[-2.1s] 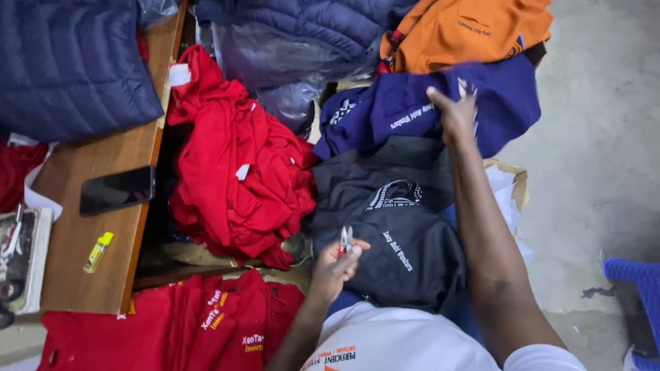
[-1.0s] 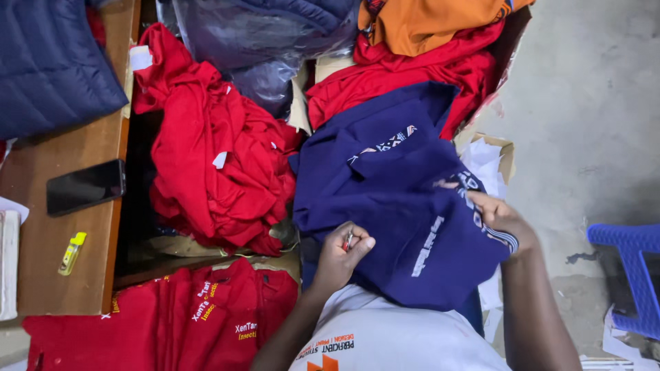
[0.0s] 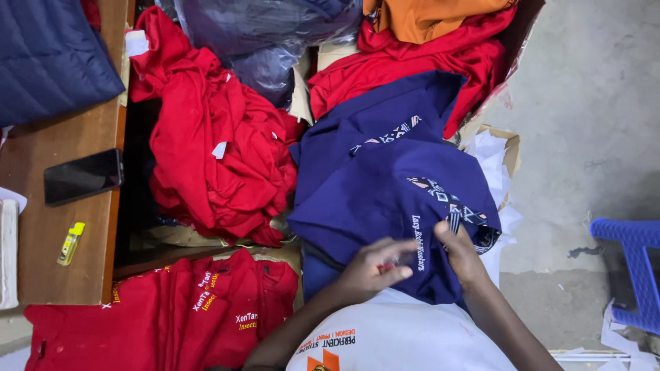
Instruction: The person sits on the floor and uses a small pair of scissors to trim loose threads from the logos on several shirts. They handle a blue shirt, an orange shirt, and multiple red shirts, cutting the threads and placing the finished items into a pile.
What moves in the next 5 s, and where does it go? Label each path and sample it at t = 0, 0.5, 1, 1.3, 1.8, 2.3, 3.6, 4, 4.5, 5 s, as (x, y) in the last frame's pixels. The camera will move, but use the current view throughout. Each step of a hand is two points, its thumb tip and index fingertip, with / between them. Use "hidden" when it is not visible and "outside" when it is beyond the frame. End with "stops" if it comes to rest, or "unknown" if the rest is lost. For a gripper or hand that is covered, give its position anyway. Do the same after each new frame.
small red-handled thread scissors: (388, 267) (397, 242) (400, 242) (397, 242) (399, 240) (398, 239) (408, 256) (403, 255) (409, 252) (399, 258)
left hand: (409, 271)/(417, 246) (401, 248)/(403, 227) (402, 248)/(406, 230) (403, 245)/(403, 225) (401, 242)/(403, 231) (403, 240)/(405, 229) (406, 261)/(410, 246) (401, 260)/(403, 246) (406, 255)/(409, 245) (401, 262)/(403, 246)
right hand: (437, 223)/(424, 202) (419, 222)/(422, 218) (419, 224)/(421, 217) (417, 224)/(419, 219) (419, 226)/(421, 221) (420, 227)/(419, 214) (416, 219)/(420, 221) (416, 218)/(423, 224) (419, 217)/(423, 216) (417, 241)/(417, 229)

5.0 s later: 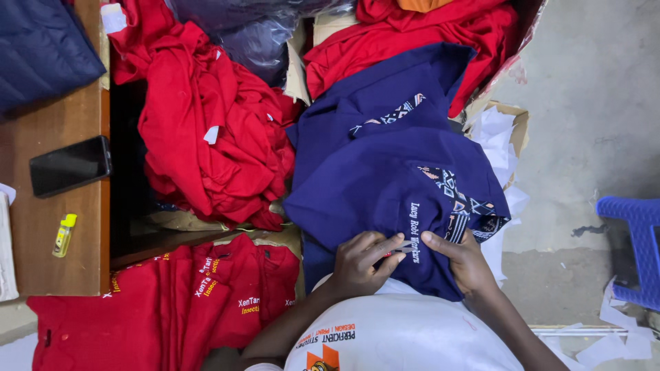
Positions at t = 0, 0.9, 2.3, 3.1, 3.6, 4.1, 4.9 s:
small red-handled thread scissors: (400, 248) (403, 246) (403, 243) (375, 193) (345, 185) (270, 197) (299, 197)
blue shirt with patterned trim: (392, 175) (391, 173) (392, 172) (392, 162) (469, 171) stops
orange shirt: (421, 4) (421, 4) (421, 4) (421, 4) outside (387, 78) (382, 187)
left hand: (402, 253)/(405, 236) (400, 249)/(405, 240) (398, 248)/(403, 236) (383, 196)/(391, 184) (357, 184)/(368, 179) (286, 185)/(284, 173) (313, 184)/(325, 174)
right hand: (419, 230)/(419, 217) (418, 230)/(417, 214) (419, 229)/(418, 213) (449, 169)/(453, 164) outside (426, 224)/(445, 210) (477, 183)/(481, 169)

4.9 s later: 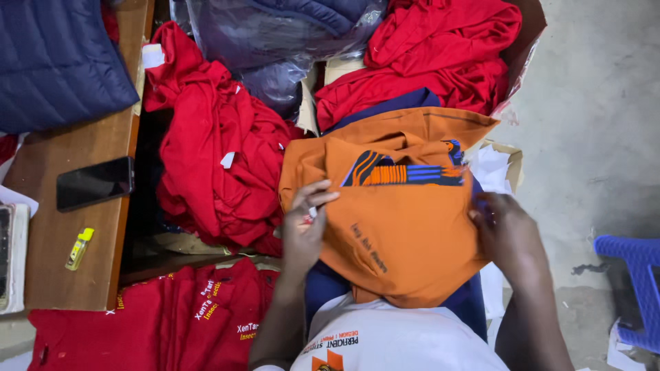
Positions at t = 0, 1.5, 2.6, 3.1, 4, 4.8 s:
small red-handled thread scissors: (310, 215) (391, 231) (390, 242) (394, 245) (390, 244) (388, 244)
orange shirt: (392, 204) (387, 198) (387, 199) (387, 197) (382, 195) (380, 196)
left hand: (324, 204)/(336, 195) (388, 240)/(391, 219) (387, 250)/(392, 233) stops
right hand: (474, 212)/(477, 199) (422, 234)/(419, 211) (416, 241)/(415, 206) (418, 243)/(415, 212) stops

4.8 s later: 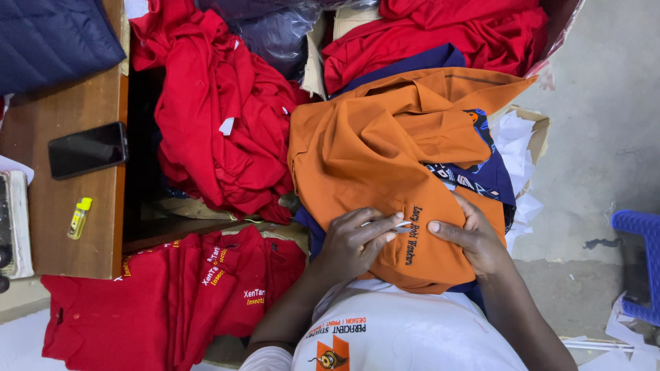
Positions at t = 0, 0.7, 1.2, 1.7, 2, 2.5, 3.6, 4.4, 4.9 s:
small red-handled thread scissors: (399, 227) (398, 227) (401, 228) (399, 223) (403, 225) (407, 246) (407, 246) (408, 244) hidden
left hand: (392, 233)/(403, 217) (392, 233)/(401, 220) (395, 232)/(404, 220) (393, 229)/(397, 219) (397, 226)/(403, 220) (401, 254)/(407, 237) (401, 252)/(407, 240) (400, 247)/(407, 239) (409, 285)/(425, 265)
right hand: (429, 226)/(429, 191) (428, 228)/(428, 192) (424, 227)/(425, 192) (424, 226)/(426, 189) (425, 228)/(427, 188) (421, 237)/(420, 199) (416, 232)/(416, 200) (421, 234)/(423, 200) (427, 226)/(424, 197)

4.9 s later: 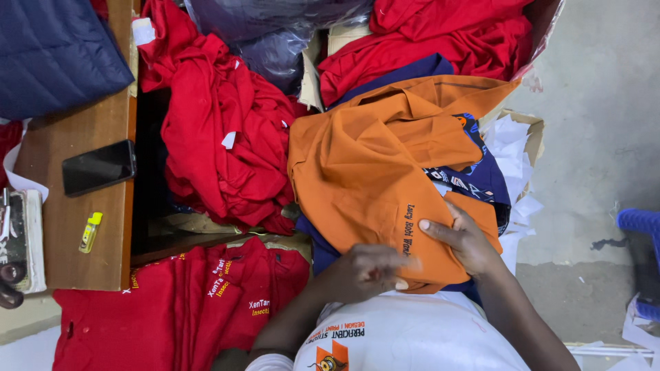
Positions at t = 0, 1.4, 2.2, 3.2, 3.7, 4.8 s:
small red-handled thread scissors: hidden (373, 179) (281, 212) (383, 261) (423, 228) (423, 230)
orange shirt: (390, 179) (316, 161) stops
red polo shirt with XenTari logo: (435, 33) (444, 3) (406, 115) (413, 136) (428, 129) (428, 127)
left hand: (404, 282)/(418, 262) (389, 177)/(401, 170) (302, 202)/(296, 191) (404, 287)/(411, 253) (417, 236)/(423, 225) (416, 232)/(420, 223)
right hand: (420, 226)/(417, 198) outside/(466, 1) (358, 264)/(367, 269) (421, 218)/(421, 212) (456, 202)/(457, 205) (447, 206)/(449, 199)

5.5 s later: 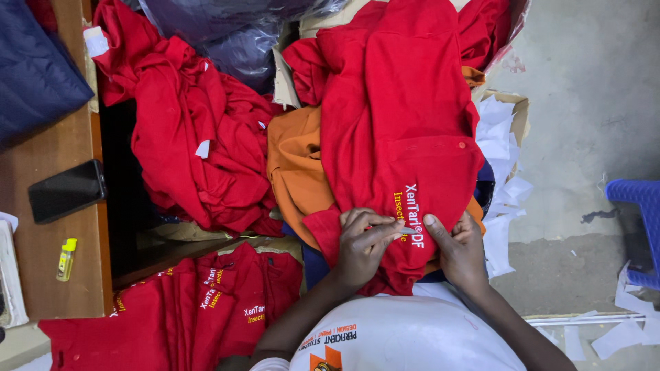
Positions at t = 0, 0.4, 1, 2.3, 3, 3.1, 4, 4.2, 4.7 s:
left hand: (401, 233)/(404, 222) (400, 240)/(400, 222) (405, 248)/(401, 230) (397, 246)/(395, 231) (398, 239)/(397, 226) (399, 239)/(399, 225) (398, 236)/(399, 226) (393, 231)/(394, 226) (392, 233)/(395, 228)
right hand: (426, 213)/(430, 209) (429, 214)/(432, 207) (432, 213)/(433, 210) (426, 216)/(427, 208) (426, 231)/(430, 226) (425, 230)/(431, 226) (421, 234)/(426, 229) stops

